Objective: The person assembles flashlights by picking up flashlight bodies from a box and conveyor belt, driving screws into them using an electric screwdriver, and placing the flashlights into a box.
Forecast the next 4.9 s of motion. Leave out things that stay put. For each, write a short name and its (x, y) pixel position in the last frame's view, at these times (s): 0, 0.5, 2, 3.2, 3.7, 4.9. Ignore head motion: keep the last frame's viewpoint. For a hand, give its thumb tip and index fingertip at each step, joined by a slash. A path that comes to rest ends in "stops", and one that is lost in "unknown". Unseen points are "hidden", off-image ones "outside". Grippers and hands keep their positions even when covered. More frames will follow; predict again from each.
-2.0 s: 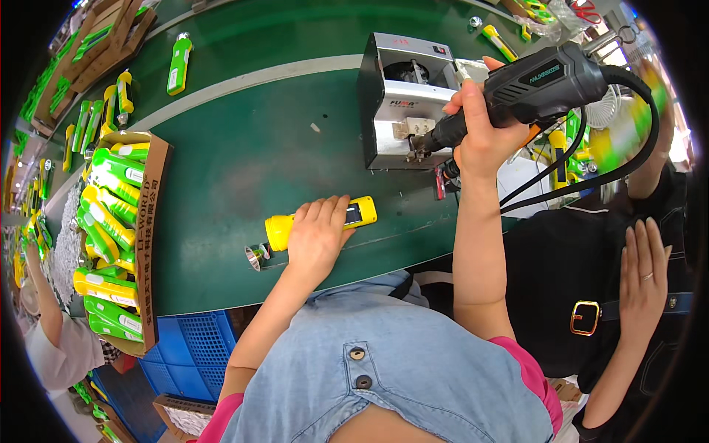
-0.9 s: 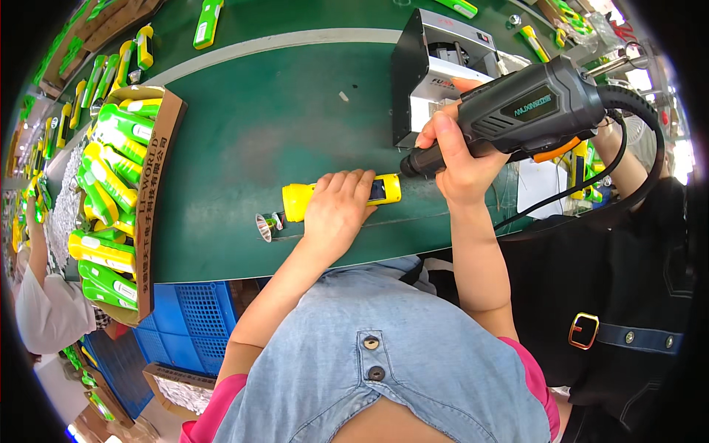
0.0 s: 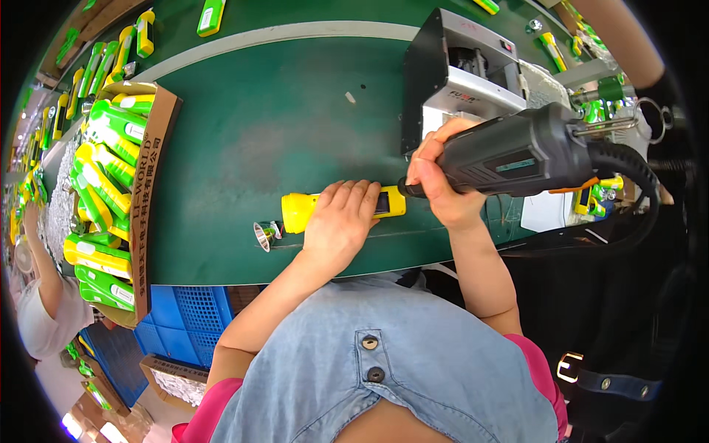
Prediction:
black electric screwdriver: (510, 155) (489, 141) (567, 197) (509, 242) (580, 243) (581, 157)
yellow and green flashlight: (343, 207) (342, 200) (341, 200) (343, 204) (342, 204) (369, 192)
left hand: (373, 219)/(378, 184) (374, 212)/(377, 180) (371, 212)/(376, 178) (374, 217)/(377, 181) (372, 216)/(377, 182) (354, 208)/(341, 173)
right hand: (411, 162)/(430, 135) (408, 157)/(435, 121) (495, 175)/(534, 123) (422, 215)/(452, 184) (530, 207)/(582, 151) (531, 127)/(565, 88)

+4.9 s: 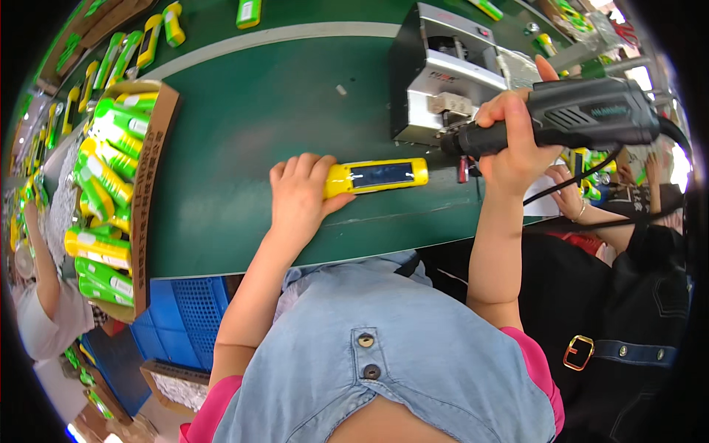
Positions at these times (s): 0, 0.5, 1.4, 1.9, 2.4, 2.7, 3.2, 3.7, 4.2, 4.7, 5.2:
black electric screwdriver: (559, 116) (489, 92) (450, 92) (408, 100) (607, 133) (587, 116) (567, 93) (571, 96) (569, 115) (511, 152) (481, 161)
yellow and green flashlight: (363, 177) (367, 176) (358, 183) (373, 190) (368, 175) (368, 175) (369, 175) (369, 175) (370, 175) (371, 173) (369, 179)
right hand: (506, 92)/(536, 57) (397, 96)/(430, 42) (346, 124)/(366, 86) (331, 142)/(337, 117) (560, 92)/(586, 72) (535, 82)/(562, 63) (511, 71)/(536, 48) (514, 72)/(542, 48) (512, 93)/(543, 54) (415, 142)/(457, 81) (385, 163)/(413, 104)

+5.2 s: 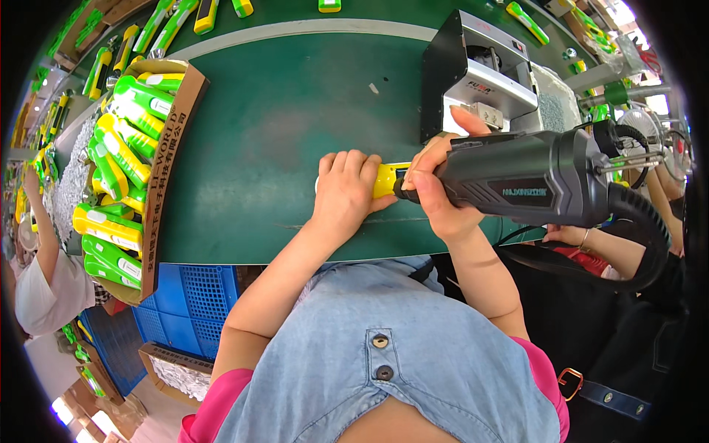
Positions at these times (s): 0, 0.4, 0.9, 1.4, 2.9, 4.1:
black electric screwdriver: (515, 175) (508, 198) (588, 226) (566, 229) (552, 216) (616, 166)
yellow and green flashlight: (394, 179) (396, 183) (399, 183) (332, 22) (503, 18) (503, 18)
yellow and green flashlight: (329, 4) (329, 4) (329, 4) (329, 4) outside (352, 219)
left hand: (390, 197)/(381, 160) (390, 197)/(382, 161) (377, 205)/(375, 167) (284, 88)/(252, 31) (360, 2)/outside (367, 223)/(384, 187)
right hand: (422, 167)/(456, 112) (409, 178)/(424, 157) (521, 209)/(572, 149) (516, 226)/(551, 177) (500, 202)/(536, 168) (578, 126)/(604, 112)

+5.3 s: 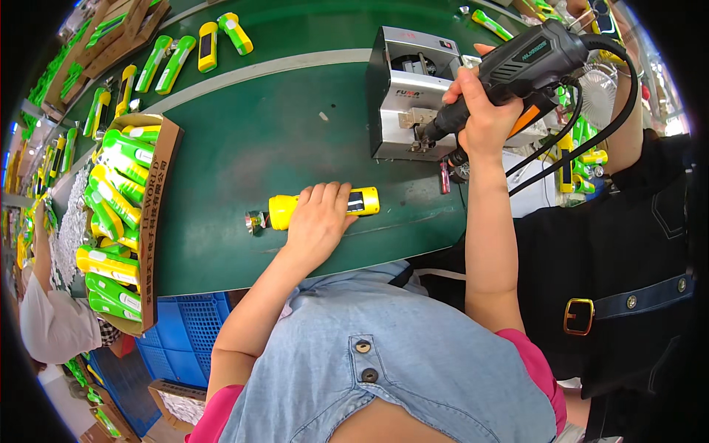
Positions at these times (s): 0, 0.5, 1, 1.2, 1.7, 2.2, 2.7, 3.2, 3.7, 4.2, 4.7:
black electric screwdriver: (512, 73) (480, 116) (456, 123) (450, 142) (450, 126) (532, 102) (520, 86) (497, 163) (488, 170) (472, 181) (474, 194)
right hand: (461, 72)/(477, 46) (407, 132)/(427, 87) (393, 139)/(410, 99) (383, 156)/(398, 116) (388, 148)/(400, 118) (480, 81)/(511, 56) (468, 78)/(489, 53) (427, 156)/(457, 113) (421, 163)/(448, 119) (409, 183)/(438, 134) (395, 192)/(414, 166)

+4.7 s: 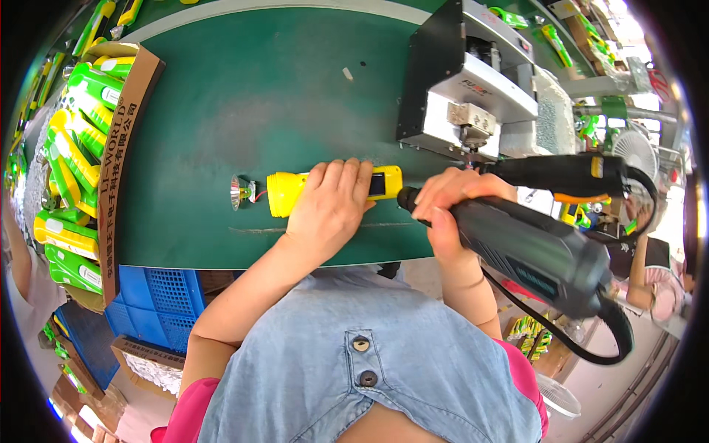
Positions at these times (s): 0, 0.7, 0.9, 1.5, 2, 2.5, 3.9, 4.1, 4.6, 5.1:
black electric screwdriver: (521, 249) (614, 181) (609, 168) (584, 199) (543, 159) (541, 158) (611, 176) (603, 166) (603, 151) (598, 138)
yellow and green flashlight: (335, 188) (370, 176) (367, 177) (388, 182) stops
left hand: (366, 202)/(369, 162) (380, 205)/(389, 150) (327, 198)/(314, 148) (354, 201)/(351, 158) (355, 202)/(352, 161) (356, 206)/(354, 163) (351, 201)/(349, 160) stops
right hand: (429, 210)/(463, 189) (577, 128)/(611, 115) (565, 118)/(599, 103) (533, 153)/(575, 113) (448, 129)/(496, 75) (441, 128)/(489, 72) (574, 128)/(603, 113) (559, 120)/(591, 103) (554, 110)/(584, 90) (551, 111)/(577, 85)

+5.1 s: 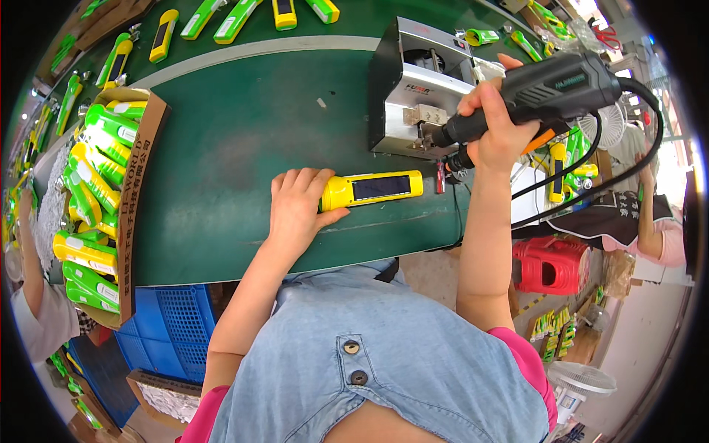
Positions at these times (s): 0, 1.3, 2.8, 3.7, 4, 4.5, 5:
black electric screwdriver: (535, 95) (496, 189) (478, 189) (456, 219) (454, 190) (454, 174) (547, 220)
yellow and green flashlight: (371, 188) (369, 185) hidden (367, 191) (365, 190) (360, 192) (278, 216)
right hand: (484, 87)/(505, 59) (428, 177)/(466, 113) (401, 180)/(437, 118) (360, 208)/(369, 186) (360, 193)/(380, 143) (362, 182)/(391, 119) (493, 210)/(534, 160)

